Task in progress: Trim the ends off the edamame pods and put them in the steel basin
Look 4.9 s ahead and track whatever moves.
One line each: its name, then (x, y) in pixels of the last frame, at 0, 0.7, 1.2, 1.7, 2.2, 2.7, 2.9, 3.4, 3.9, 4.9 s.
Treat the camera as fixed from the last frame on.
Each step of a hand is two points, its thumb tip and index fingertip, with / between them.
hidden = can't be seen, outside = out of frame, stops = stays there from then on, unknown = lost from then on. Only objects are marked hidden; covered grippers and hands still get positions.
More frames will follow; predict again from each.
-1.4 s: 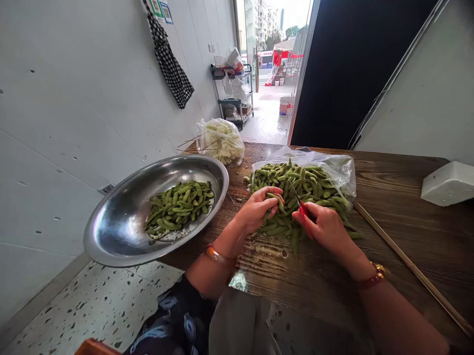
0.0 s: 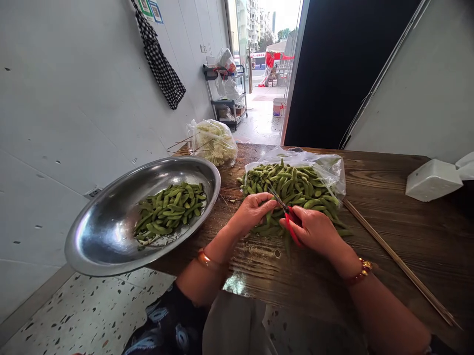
red-handled scissors: (287, 212) (289, 209) (291, 209) (292, 211) (297, 205) (312, 200) stops
handful of green edamame pods: (270, 201) (248, 187) (265, 194) (267, 196) (256, 193) (187, 176) hidden hidden hidden hidden
left hand: (280, 202)/(277, 212) (261, 187)/(256, 190) (271, 193)/(266, 195) (271, 197)/(268, 198) (260, 186)/(259, 191) (194, 179)/(195, 169) (185, 193)/(185, 179) (263, 234)/(270, 223) (247, 204)/(249, 203) (258, 208)/(257, 207)
right hand: (281, 220)/(294, 225) (284, 218)/(295, 224) (283, 219)/(295, 226) (284, 213)/(298, 229) (290, 207)/(295, 221) (305, 201)/(301, 214) stops

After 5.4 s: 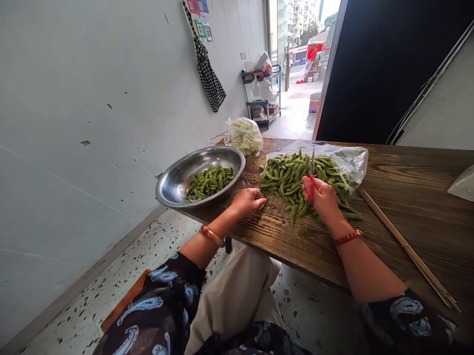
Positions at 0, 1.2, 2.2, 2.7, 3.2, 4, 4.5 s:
red-handled scissors: (312, 179) (313, 177) (312, 177) (302, 183) (295, 190) stops
handful of green edamame pods: (260, 202) (272, 196) (279, 187) (282, 180) (274, 178) (277, 181) (277, 181)
left hand: (265, 202)/(262, 203) (277, 193)/(277, 196) (285, 187)/(284, 192) (287, 175)/(291, 179) (282, 177)/(282, 185) (286, 182)/(287, 186) (285, 183)/(285, 189)
right hand: (303, 179)/(303, 191) (305, 176)/(305, 189) (303, 176)/(305, 189) (292, 185)/(300, 193) (286, 200)/(300, 196) (284, 205)/(299, 195) (288, 197)/(301, 199)

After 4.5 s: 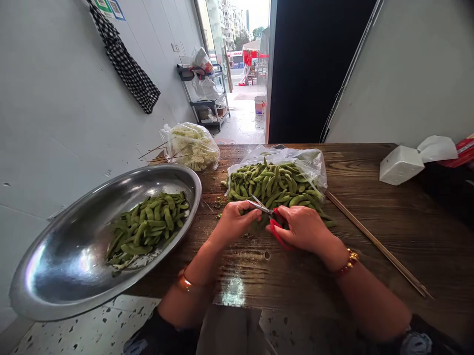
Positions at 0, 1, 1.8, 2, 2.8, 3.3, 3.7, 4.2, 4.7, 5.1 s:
red-handled scissors: (272, 216) (271, 218) (273, 217) (275, 218) (275, 219) (274, 220) (275, 214) (279, 212) (278, 207) (275, 203)
handful of green edamame pods: (252, 210) (253, 212) (250, 204) (254, 205) (258, 207) (251, 209) (249, 204) (200, 211) (217, 218) (243, 208)
left hand: (263, 212)/(263, 217) (266, 214)/(261, 222) (255, 201)/(250, 203) (262, 205)/(256, 209) (262, 206)/(256, 211) (259, 207)/(254, 211) (252, 202)/(250, 205) (204, 197)/(200, 189) (214, 206)/(216, 199) (249, 205)/(247, 198)
right hand: (268, 226)/(281, 222) (269, 226)/(283, 227) (266, 227)/(281, 228) (267, 226)/(281, 227) (265, 227)/(282, 230) (269, 227)/(285, 235) (269, 222)/(285, 232) (270, 217)/(285, 225) (271, 218)/(278, 219) (271, 217)/(277, 211)

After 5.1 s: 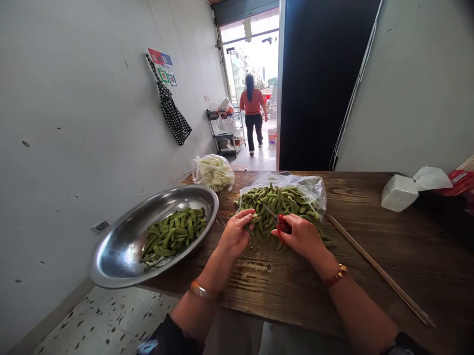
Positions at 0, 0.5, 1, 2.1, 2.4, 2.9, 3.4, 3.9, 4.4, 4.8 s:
handful of green edamame pods: (251, 219) (254, 212) (255, 216) (260, 218) (261, 220) (262, 220) (265, 222) (258, 213) stops
left hand: (255, 216)/(255, 211) (258, 206)/(256, 209) (259, 211)/(258, 208) (268, 216)/(270, 219) (272, 222)/(274, 222) (271, 221)/(272, 224) (272, 223)/(274, 225) (260, 210)/(258, 210) (266, 215)/(263, 216) (263, 213)/(262, 214)
right hand: (275, 230)/(280, 226) (276, 227)/(284, 226) (279, 223)/(281, 215) (274, 235)/(274, 217) (274, 236)/(274, 218) (276, 234)/(274, 221) (276, 235)/(274, 221) (278, 225)/(280, 213) (275, 228)/(277, 215) (276, 229)/(277, 219)

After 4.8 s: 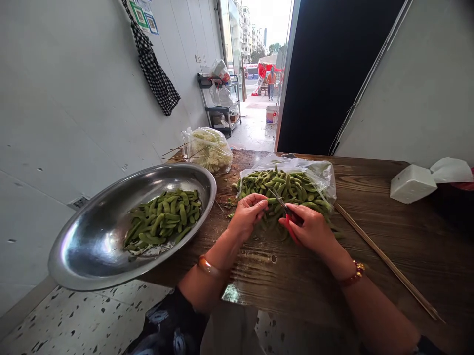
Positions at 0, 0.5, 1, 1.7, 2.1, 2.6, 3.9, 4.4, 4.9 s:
red-handled scissors: (286, 211) (287, 211) (290, 210) (293, 208) (291, 206) (285, 214) (283, 220) (287, 216) (288, 217)
handful of green edamame pods: (264, 203) (253, 209) (258, 207) (268, 209) (273, 210) (270, 207) (265, 209) (261, 199) (269, 208)
left hand: (270, 201)/(267, 202) (256, 194)/(254, 198) (258, 210)/(258, 192) (267, 204)/(269, 196) (278, 207)/(278, 206) (279, 206)/(278, 208) (274, 208)/(270, 214) (263, 197)/(257, 194) (276, 205)/(271, 206)
right hand: (283, 219)/(283, 207) (283, 218)/(283, 205) (284, 217)/(284, 203) (279, 217)/(284, 201) (282, 215)/(281, 202) (277, 226)/(280, 207) (278, 228)/(276, 220) (278, 223)/(280, 209) (278, 222)/(280, 210)

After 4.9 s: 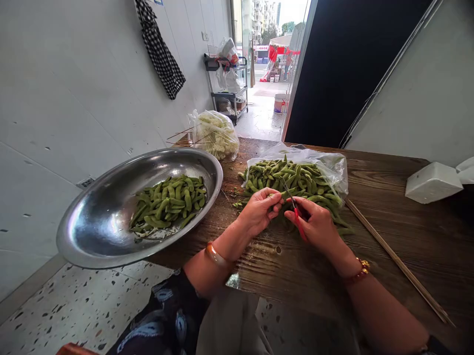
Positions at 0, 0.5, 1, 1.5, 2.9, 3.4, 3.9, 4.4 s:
red-handled scissors: (295, 209) (300, 204) (303, 204) (301, 204) (293, 208) (293, 210) (299, 208) (294, 207)
handful of green edamame pods: (277, 198) (255, 195) (254, 190) (252, 191) (278, 201) (276, 199) (275, 194) (274, 195)
left hand: (285, 195)/(279, 197) (264, 181)/(258, 185) (255, 187)/(260, 184) (256, 195)/(258, 190) (290, 202)/(287, 205) (283, 202)/(283, 205) (283, 193)/(277, 195) (277, 190)/(270, 190)
right hand: (285, 214)/(287, 202) (290, 209)/(292, 199) (293, 207)/(294, 196) (292, 207)/(293, 196) (286, 215)/(287, 203) (287, 217)/(287, 214) (289, 211)/(287, 203) (285, 214)/(287, 201)

